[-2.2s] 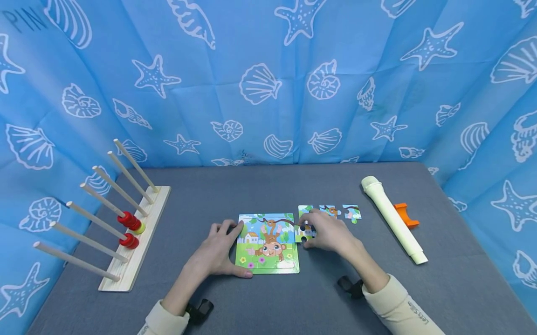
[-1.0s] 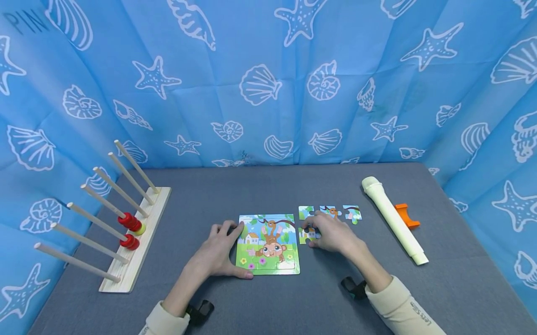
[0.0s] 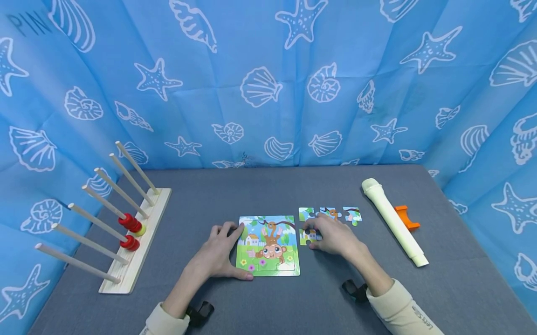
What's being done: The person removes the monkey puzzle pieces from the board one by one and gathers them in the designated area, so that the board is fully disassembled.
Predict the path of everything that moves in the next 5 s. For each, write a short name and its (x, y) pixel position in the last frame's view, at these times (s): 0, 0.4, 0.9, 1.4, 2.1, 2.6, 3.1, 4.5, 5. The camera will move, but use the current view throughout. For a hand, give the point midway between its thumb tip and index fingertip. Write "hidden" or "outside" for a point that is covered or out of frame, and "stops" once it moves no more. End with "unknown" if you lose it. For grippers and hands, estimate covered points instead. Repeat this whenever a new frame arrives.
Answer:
right hand: (311, 240) (310, 239) (305, 236) (290, 238) (265, 241) (265, 246) (267, 248) (269, 246) (271, 244)

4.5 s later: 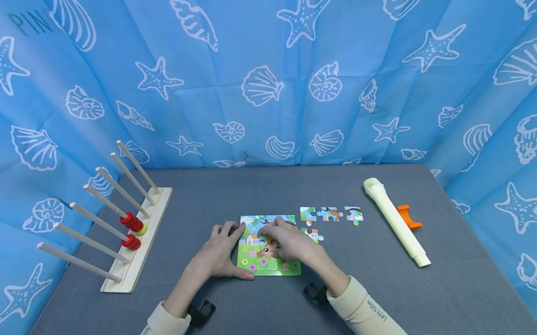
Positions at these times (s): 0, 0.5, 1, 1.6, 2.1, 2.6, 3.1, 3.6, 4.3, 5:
puzzle piece with monkey body: (268, 240) (269, 239) (277, 239) (310, 236) (331, 236) stops
right hand: (270, 245) (272, 244) (280, 240) (310, 234) (330, 235) (334, 237) (334, 236) (322, 236) (303, 237) (287, 243)

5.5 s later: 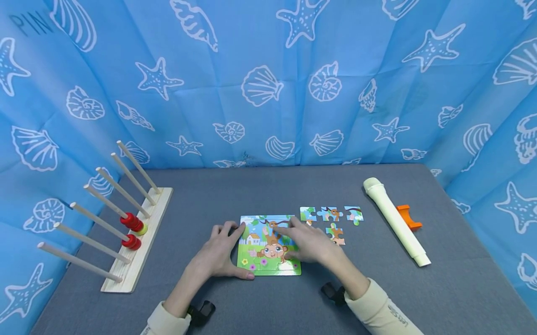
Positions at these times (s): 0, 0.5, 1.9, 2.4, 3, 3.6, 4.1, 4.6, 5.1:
puzzle piece with monkey ear and bush: (286, 240) (286, 240) (288, 238) (298, 235) (334, 234) (357, 236) stops
right hand: (284, 246) (284, 248) (288, 243) (301, 237) (332, 238) (358, 239) (361, 240) (359, 240) (336, 238)

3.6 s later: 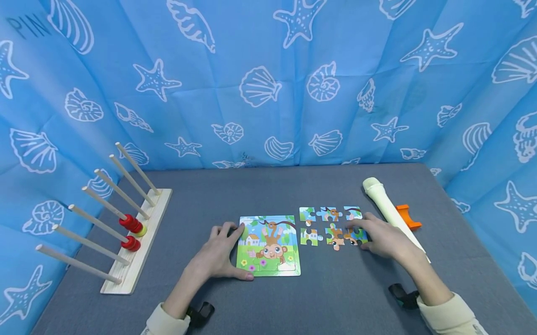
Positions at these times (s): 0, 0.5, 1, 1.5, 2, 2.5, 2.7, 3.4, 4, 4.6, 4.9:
right hand: (358, 239) (361, 240) (358, 240) (335, 239) (314, 242) (288, 245) (276, 246) (257, 258) (253, 269) stops

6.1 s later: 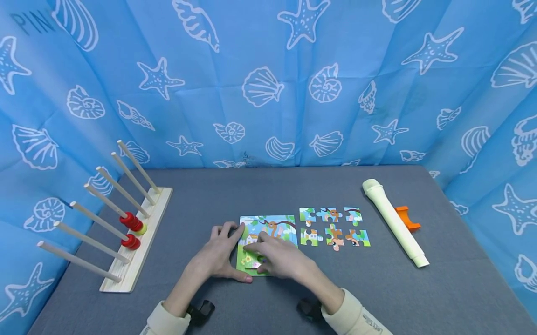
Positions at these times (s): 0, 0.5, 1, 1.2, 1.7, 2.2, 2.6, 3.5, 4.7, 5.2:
green puzzle piece with two flowers: (252, 260) (274, 256) (291, 254) (293, 254) (307, 260) (314, 259) (315, 260) (315, 260) hidden (316, 253)
right hand: (255, 262) (277, 258) (291, 254) (294, 255) (307, 262) (314, 260) (315, 261) (315, 260) (279, 257) (266, 265)

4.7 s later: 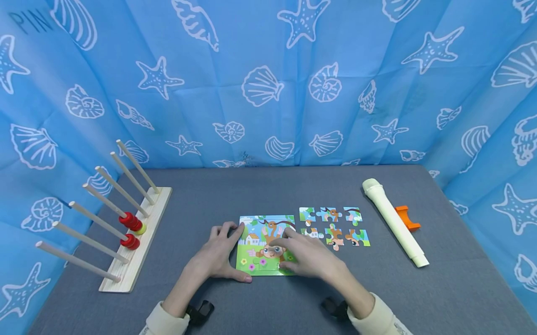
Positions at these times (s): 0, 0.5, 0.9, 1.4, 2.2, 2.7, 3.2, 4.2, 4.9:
green puzzle piece with monkey head: (268, 262) (268, 262) (267, 262) (267, 263) (266, 263) (267, 262) (279, 258) (333, 258) (339, 261)
right hand: (279, 257) (266, 265) (266, 267) (266, 266) (266, 266) (266, 266) (279, 261) (331, 261) (337, 265)

